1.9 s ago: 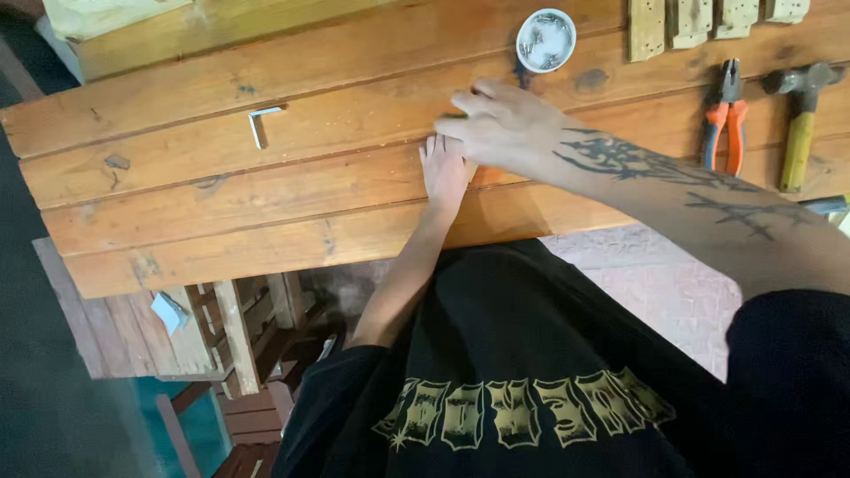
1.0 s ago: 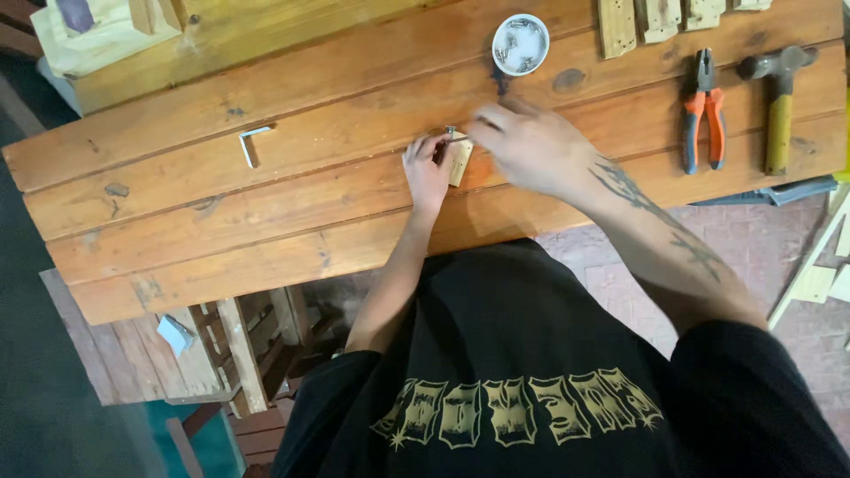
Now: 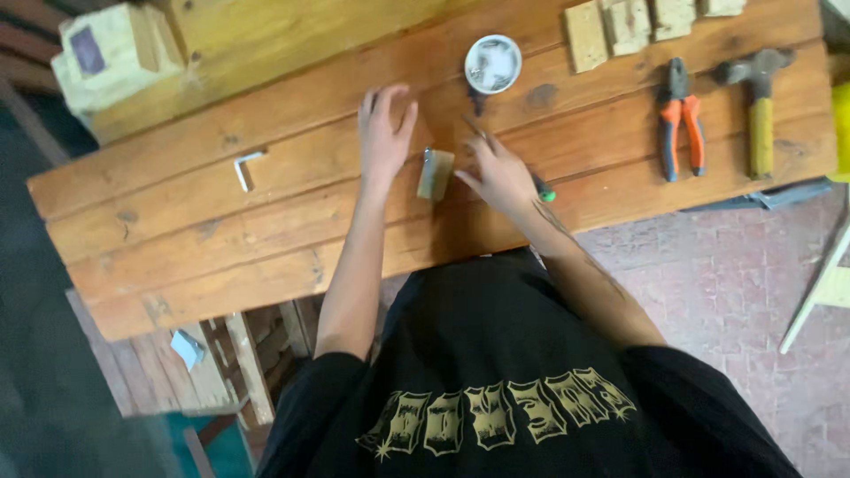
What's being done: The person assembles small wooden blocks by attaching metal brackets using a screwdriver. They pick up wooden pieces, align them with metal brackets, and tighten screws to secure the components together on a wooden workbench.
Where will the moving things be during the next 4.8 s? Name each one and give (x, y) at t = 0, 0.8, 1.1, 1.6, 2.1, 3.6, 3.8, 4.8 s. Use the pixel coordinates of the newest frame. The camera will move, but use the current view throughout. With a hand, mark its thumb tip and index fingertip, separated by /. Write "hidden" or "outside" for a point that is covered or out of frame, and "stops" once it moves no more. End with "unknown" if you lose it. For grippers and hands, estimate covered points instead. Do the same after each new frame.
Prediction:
screwdriver with black and green handle: (521, 167) (511, 165) (511, 165) (511, 165) (511, 165) (615, 143) stops
small drilled wooden block: (436, 175) (436, 175) (436, 175) (433, 175) (571, 40) (584, 35) stops
metal L bracket: (428, 159) (248, 170) (239, 163) stops
left hand: (416, 106)/(412, 94) (259, 196)/(257, 198) (254, 191)/(256, 205) (411, 203)/(411, 186) (418, 194)/(417, 180) (401, 258)/(388, 245) (398, 306)/(385, 306) (364, 307)/(370, 309)
right hand: (462, 167)/(473, 143) (274, 162)/(279, 160) (271, 170)/(292, 159) (424, 203)/(448, 174) (561, 74)/(572, 48) (605, 186)/(627, 164) (596, 223)/(616, 212) (510, 313)/(508, 294)

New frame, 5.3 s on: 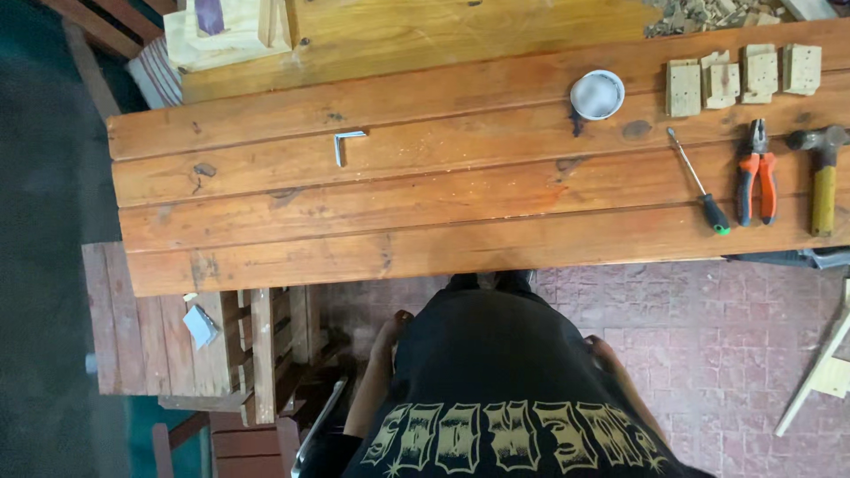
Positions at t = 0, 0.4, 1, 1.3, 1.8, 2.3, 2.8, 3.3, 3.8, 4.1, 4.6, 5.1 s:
small drilled wooden block: (684, 88) (684, 88) (684, 88) (684, 88) (522, 177) (513, 186) (509, 176) stops
metal L bracket: (341, 139) (341, 139) (341, 139) (341, 139) (341, 139) (341, 139) (341, 139) (375, 157) (497, 189) stops
left hand: (418, 310)/(418, 309) (425, 309)/(426, 310) (603, 170)/(609, 165) (633, 157)/(639, 147) (509, 194)/(502, 179) (484, 206)/(477, 187) (360, 178)/(315, 175) (376, 189)/(355, 178) (486, 197)/(485, 186) (493, 200)/(491, 183) (498, 193)/(491, 183) (493, 191)/(483, 185)
right hand: (554, 342)/(553, 329) (569, 325)/(570, 315) (666, 146)/(694, 134) (663, 116)/(687, 116) (531, 200)/(548, 192) (526, 201)/(529, 181) (367, 151)/(365, 140) (395, 154)/(395, 155) (514, 197)/(514, 184) (518, 196)/(518, 185) (518, 190)/(521, 184) (514, 188)/(518, 180)

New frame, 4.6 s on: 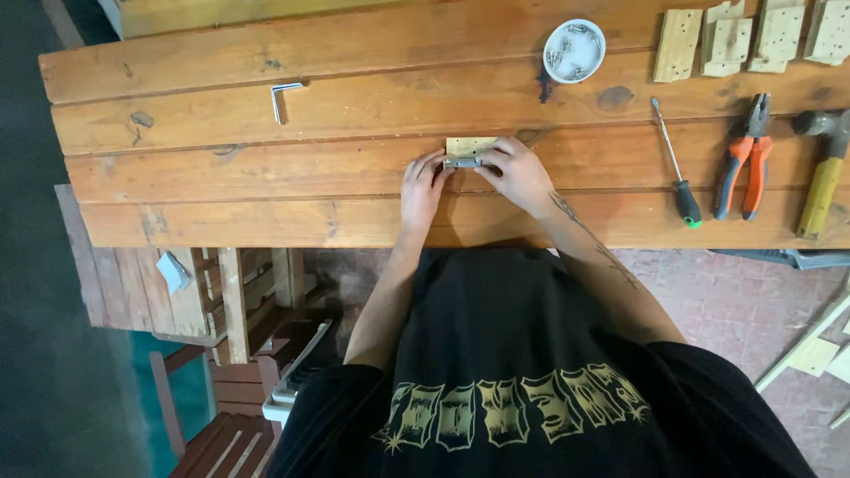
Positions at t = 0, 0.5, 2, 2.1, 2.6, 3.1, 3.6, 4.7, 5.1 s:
screwdriver with black and green handle: (677, 171) (677, 171) (677, 171) (677, 171) (677, 171) (677, 171) (677, 171) (517, 158) (490, 148)
metal L bracket: (461, 162) (456, 160) (455, 157) (454, 157) (454, 155) (453, 156) (446, 154) stops
left hand: (454, 168)/(447, 157) (451, 165)/(440, 158) (461, 170)/(463, 154) (458, 171)/(462, 155) (464, 177)/(460, 160) (467, 169)/(465, 159) (471, 157)/(470, 152) (468, 153)/(468, 151) (471, 153)/(456, 175)
right hand: (476, 167)/(481, 159) (472, 164)/(476, 156) (583, 58)/(581, 61) (576, 54)/(574, 53) (476, 159)/(474, 157) (469, 159)/(470, 156) (530, 158)/(536, 156) (514, 152)/(532, 140) (482, 145)/(500, 132)

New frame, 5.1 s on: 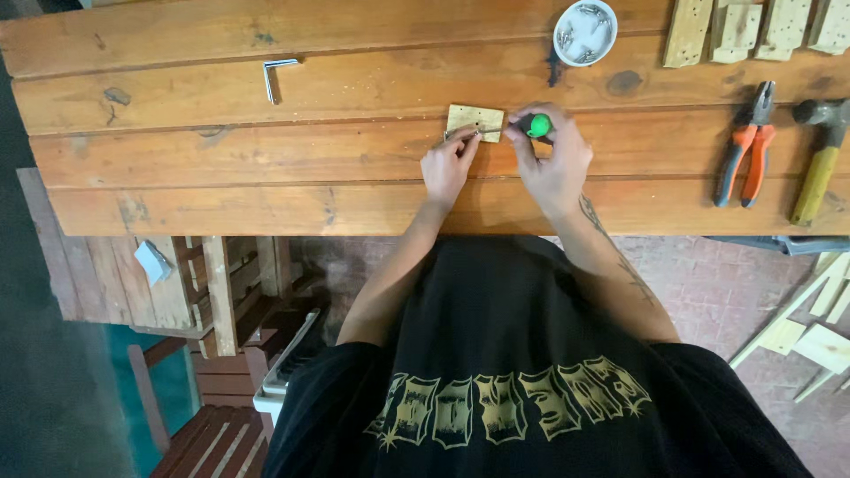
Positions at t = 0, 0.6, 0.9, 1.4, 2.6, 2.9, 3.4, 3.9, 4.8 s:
screwdriver with black and green handle: (519, 127) (521, 128) (512, 126) (491, 131) hidden hidden hidden hidden hidden
left hand: (481, 135)/(465, 158) (478, 138)/(475, 144) (480, 136)/(463, 155) (474, 137)/(460, 159) (473, 138)/(469, 139) (468, 144)/(459, 158) (473, 143)/(471, 143) (480, 136)/(476, 135) (478, 136)/(474, 134)
right hand: (507, 125)/(527, 111) (509, 122)/(538, 108) (506, 120)/(539, 93) (455, 129)/(526, 120) (520, 133)/(481, 132) (501, 131)/(499, 145) (506, 135)/(504, 148) (527, 126)/(519, 134) (541, 111)/(531, 123)

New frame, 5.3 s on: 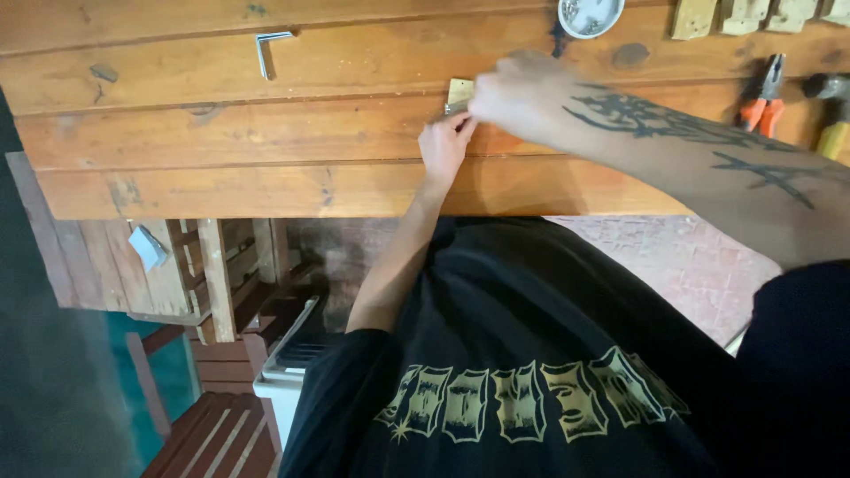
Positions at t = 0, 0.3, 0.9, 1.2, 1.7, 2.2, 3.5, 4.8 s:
screwdriver with black and green handle: hidden hidden hidden hidden hidden hidden (699, 104) (600, 60)
small drilled wooden block: (462, 94) (461, 91) (468, 90) (463, 87) (453, 95) (456, 92) (479, 104) (487, 116)
metal L bracket: (456, 108) (454, 106) (461, 102) (459, 102) (449, 110) (453, 107) (456, 112) (475, 105)
left hand: (475, 118)/(471, 116) (477, 111)/(474, 109) (477, 111)/(477, 108) (477, 109)/(476, 108) (469, 129)/(466, 132) (478, 116)/(474, 117) (479, 115)/(473, 113) (491, 155)/(458, 73)
right hand: (513, 86)/(517, 102) (520, 85)/(525, 103) (518, 85)/(514, 94) (592, 95)/(589, 98) (615, 136)/(618, 133) (627, 173)/(637, 167) (598, 121)/(606, 126) (502, 97)/(498, 86)

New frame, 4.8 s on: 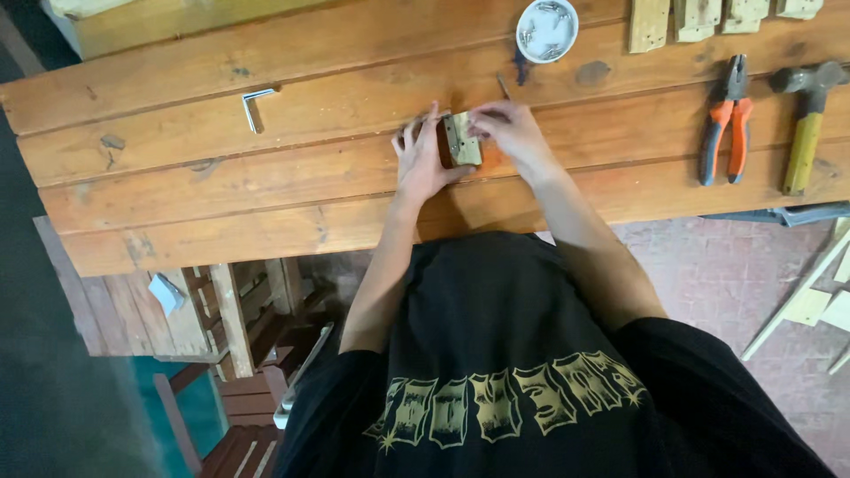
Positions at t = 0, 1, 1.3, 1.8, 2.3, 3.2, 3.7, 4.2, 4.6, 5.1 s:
screwdriver with black and green handle: (505, 90) (505, 90) (505, 90) (534, 160) (429, 158) (433, 155) (415, 142) hidden hidden hidden
small drilled wooden block: (464, 139) (467, 151) (465, 140) (466, 140) (464, 141) (463, 141) (465, 152) (466, 151) (469, 156) (470, 160)
metal L bracket: (450, 131) (454, 134) (451, 132) (451, 131) (449, 131) (449, 131) (448, 129) (452, 140) (457, 148) hidden
small screw: (469, 123) (451, 124) (450, 126) (450, 129) (450, 131) (445, 134) hidden hidden hidden hidden
left hand: (472, 176)/(431, 104) (453, 139)/(449, 125) (451, 132)/(447, 128) (452, 135)/(448, 133) (450, 135)/(447, 132) (450, 135)/(448, 130) (451, 134)/(448, 132) (449, 135)/(446, 132) (452, 139)/(435, 151) (456, 140)/(441, 137)
right hand: (472, 123)/(467, 113) (449, 128)/(455, 122) (491, 142)/(505, 134) (532, 141)/(550, 122) (458, 132)/(468, 117) (464, 131)/(477, 118) (451, 125)/(443, 89) (460, 126)/(438, 117) (409, 129)/(473, 120) (472, 134)/(439, 135)

